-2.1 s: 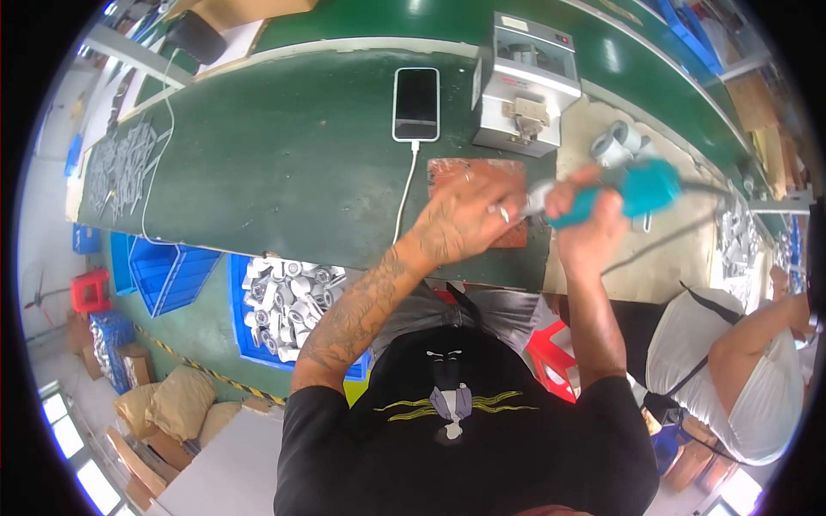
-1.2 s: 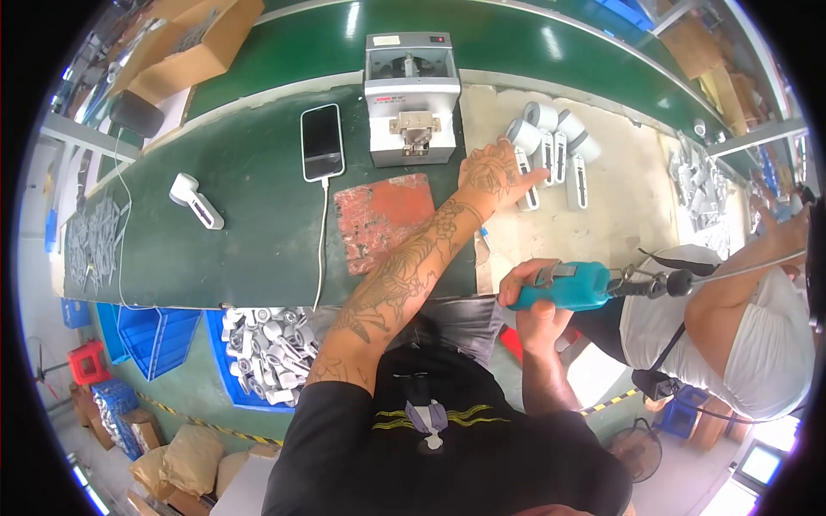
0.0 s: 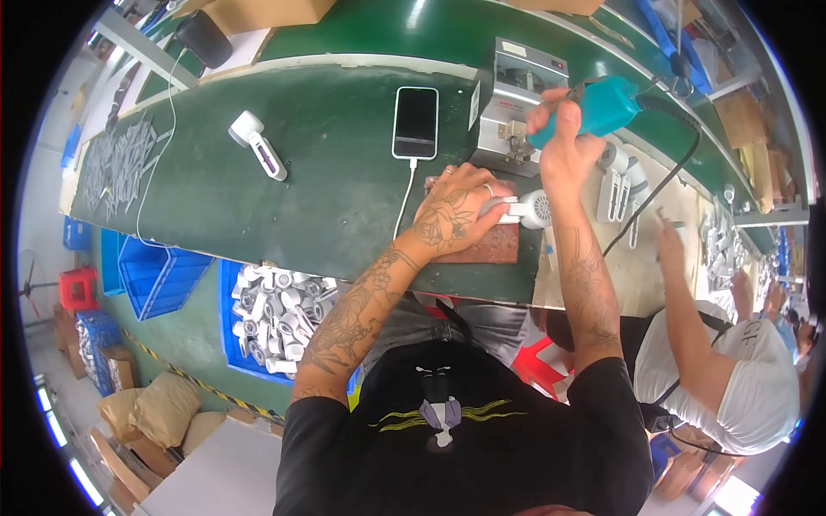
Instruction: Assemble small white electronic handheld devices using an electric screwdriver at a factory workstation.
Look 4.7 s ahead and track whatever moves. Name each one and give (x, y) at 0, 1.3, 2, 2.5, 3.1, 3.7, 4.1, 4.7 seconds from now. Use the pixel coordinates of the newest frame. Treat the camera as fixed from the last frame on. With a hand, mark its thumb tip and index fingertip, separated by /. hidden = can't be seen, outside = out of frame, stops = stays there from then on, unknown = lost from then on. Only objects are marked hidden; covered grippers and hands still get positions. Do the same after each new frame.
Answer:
teal electric screwdriver: (587, 112) (593, 154) (589, 151) (582, 109) (598, 180) (587, 186) (642, 299) (642, 322)
white handheld fan: (514, 209) (514, 210) (515, 212) (516, 209) (511, 210) (504, 213) (331, 163) (234, 162)
left hand: (503, 209)/(506, 192) (502, 208)/(504, 194) (500, 210)/(502, 193) (504, 210)/(508, 197) (499, 209)/(503, 194) (500, 217)/(503, 199) (336, 188)/(323, 170) (611, 204)/(613, 176)
right hand: (566, 97)/(549, 100) (576, 144)/(551, 139) (573, 138)/(550, 141) (557, 102)/(543, 106) (573, 171)/(553, 166) (566, 183)/(546, 180) (652, 316)/(615, 272) (634, 340)/(608, 291)

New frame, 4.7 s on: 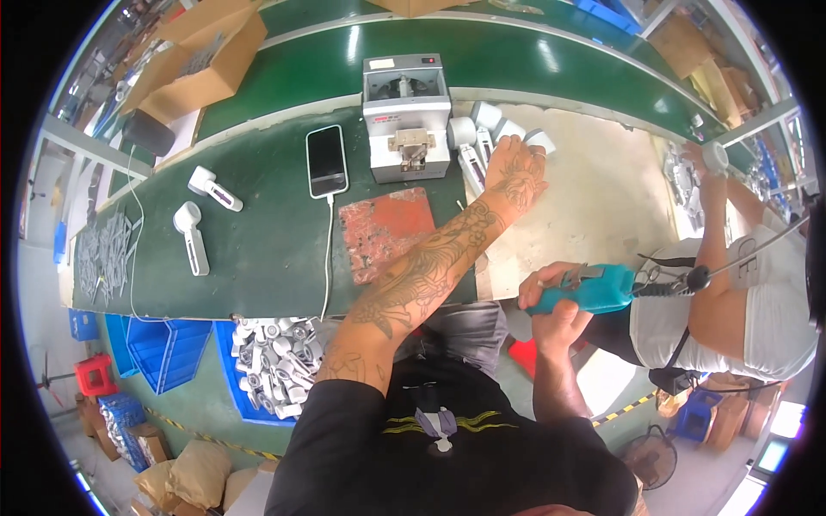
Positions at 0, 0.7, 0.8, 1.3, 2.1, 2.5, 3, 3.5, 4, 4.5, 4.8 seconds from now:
teal electric screwdriver: (585, 290) (555, 233) (549, 208) (447, 94) (459, 131) (460, 132) (446, 96) (478, 138) (468, 159) (490, 183) (529, 268)
white handheld fan: (532, 157) (470, 223) (443, 230) (423, 212) (422, 210) (423, 210) (424, 210) (428, 208) (426, 212) (429, 222) (370, 236)
left hand: (543, 177)/(536, 148) (462, 238)/(457, 220) (441, 242)/(434, 225) (434, 226)/(422, 201) (431, 225)/(420, 196) (432, 224)/(418, 200) (416, 214)/(422, 195) (421, 214)/(422, 195) (420, 219)/(419, 198) (428, 236)/(424, 210) (374, 256)/(355, 235)
right hand: (572, 314)/(542, 267) (538, 242)/(522, 225) (531, 210)/(515, 202) (416, 93)/(413, 97) (431, 130)/(427, 138) (434, 132)/(428, 147) (417, 93)/(413, 99) (446, 133)/(436, 139) (439, 163)/(434, 165) (470, 183)/(457, 177) (548, 287)/(498, 247)

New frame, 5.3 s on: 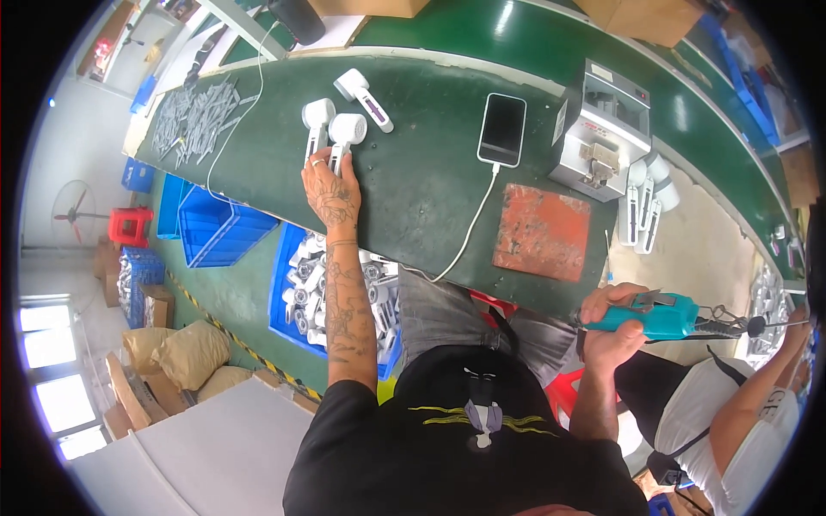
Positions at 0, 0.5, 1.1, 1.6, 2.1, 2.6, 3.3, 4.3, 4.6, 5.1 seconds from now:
teal electric screwdriver: (643, 316) (649, 320) (661, 343) (667, 348) (679, 283) (657, 141) (669, 191) (663, 149) (656, 147) (670, 216)
white handheld fan: hidden (666, 215) (678, 213) (675, 239) (610, 250) (592, 234) stops
left hand: (347, 157)/(332, 152) (343, 148)/(325, 144) (665, 242)/(665, 211) (657, 241)/(665, 223) (582, 245)/(587, 230) (583, 247)/(585, 220) (583, 250)/(582, 219) (582, 242)/(586, 217) stops
right hand: (641, 334)/(615, 290) (634, 333)/(614, 292) (644, 357)/(632, 311) (652, 362)/(643, 319) (670, 282)/(648, 258) (638, 129)/(625, 126) (649, 178)/(634, 171) (644, 133)/(630, 127) (643, 134)/(625, 139) (657, 205)/(637, 194)

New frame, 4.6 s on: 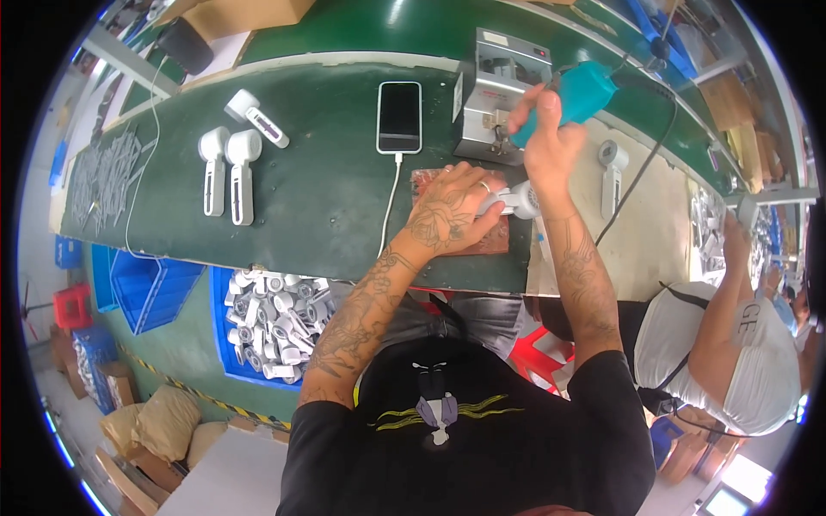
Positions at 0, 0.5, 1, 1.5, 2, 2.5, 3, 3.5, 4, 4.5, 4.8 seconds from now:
teal electric screwdriver: (565, 101) (593, 167) (585, 172) (620, 267) (602, 272) (599, 276) (606, 280) (620, 308) (616, 275) (626, 199) (581, 99)
white handheld fan: (508, 200) (508, 199) (508, 200) (493, 224) (294, 141) (285, 138) (285, 152) stops
white handheld fan: (568, 137) (568, 137) (568, 137) (568, 137) (568, 137) (568, 137) (568, 137) (567, 138) (591, 188) (508, 206) (505, 205)
left hand: (501, 207)/(502, 183) (499, 207)/(500, 182) (502, 207)/(500, 185) (476, 246)/(475, 220) (300, 159)/(285, 151) (289, 156)/(274, 147) (394, 143)/(380, 123) (570, 157)/(573, 144) (577, 198)/(582, 178) (495, 211)/(495, 194) (503, 217)/(498, 189)
right hand: (550, 91)/(531, 99) (577, 159)/(552, 151) (565, 170)/(544, 167) (643, 280)/(595, 239) (600, 290)/(565, 251) (585, 294)/(556, 255) (587, 301)/(568, 259) (604, 327)/(589, 283) (598, 286)/(592, 251) (628, 204)/(578, 173) (559, 86)/(540, 85)

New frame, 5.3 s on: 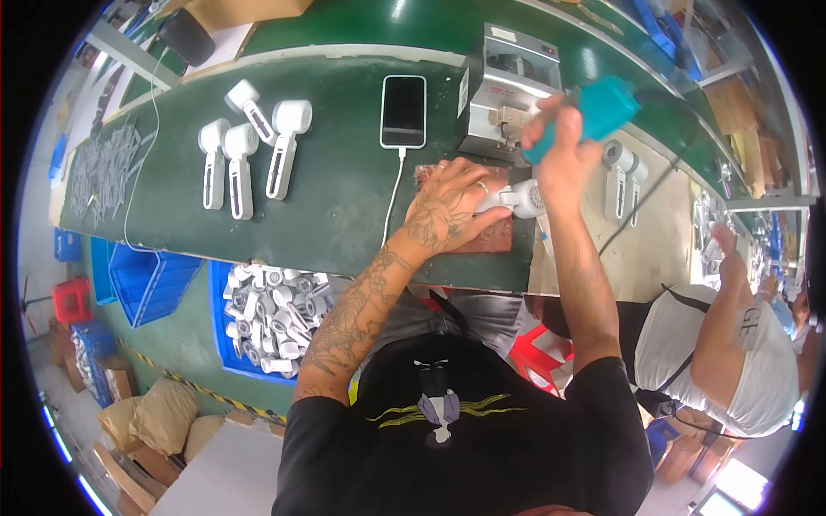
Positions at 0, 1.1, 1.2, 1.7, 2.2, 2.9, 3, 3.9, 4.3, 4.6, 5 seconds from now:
teal electric screwdriver: (585, 117) (581, 137) (591, 133) (573, 100) (598, 171) (589, 177) (595, 186) (624, 288) (629, 293) (625, 284) (574, 240)
white handheld fan: (511, 199) (508, 200) (512, 198) (508, 200) (510, 200) (506, 200) (509, 209) (278, 141) stops
white handheld fan: (555, 145) (555, 145) (555, 145) (555, 145) (555, 145) (555, 145) (555, 145) (557, 140) (561, 138) (562, 205) (518, 215)
left hand: (506, 213)/(504, 181) (504, 211)/(495, 184) (501, 208)/(497, 183) (497, 205)/(500, 183) (497, 206)/(495, 182) (494, 208)/(495, 184) (494, 218)/(499, 192) (567, 169)/(564, 157) (563, 156)/(562, 144) (549, 206)/(564, 180) (506, 221)/(511, 194)
right hand: (569, 104)/(541, 105) (561, 127)/(540, 131) (568, 118)/(547, 117) (554, 92)/(535, 97) (578, 165)/(555, 155) (569, 176)/(543, 169) (582, 184)/(554, 176) (619, 309)/(584, 261) (626, 312)/(594, 266) (622, 302)/(588, 259) (562, 255)/(533, 228)

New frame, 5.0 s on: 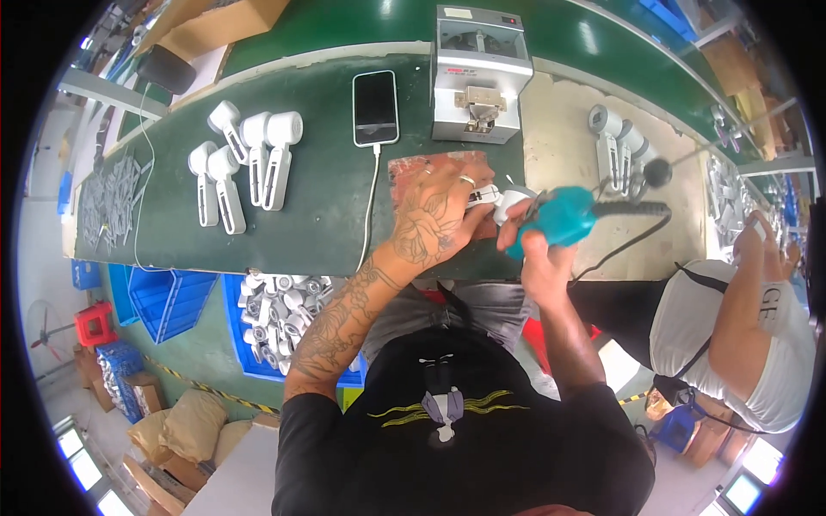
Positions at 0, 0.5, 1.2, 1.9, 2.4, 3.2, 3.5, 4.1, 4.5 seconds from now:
teal electric screwdriver: (555, 219) (607, 177) (538, 63) (529, 63) (554, 101) (560, 91) (540, 63) (566, 128) (559, 141)
white handheld fan: (496, 199) (487, 194) (481, 180) stops
left hand: (486, 205)/(487, 177) (487, 210)/(478, 192) (485, 196)/(483, 165) (487, 198)/(480, 166) (488, 198)/(479, 165) (484, 191)/(480, 162) stops
right hand: (537, 238)/(513, 210) (620, 188)/(558, 149) (512, 52)/(497, 57) (501, 60)/(489, 70) (526, 91)/(508, 96) (530, 77)/(510, 81) (509, 53)/(497, 60) (542, 123)/(517, 116) (536, 143)/(514, 141)

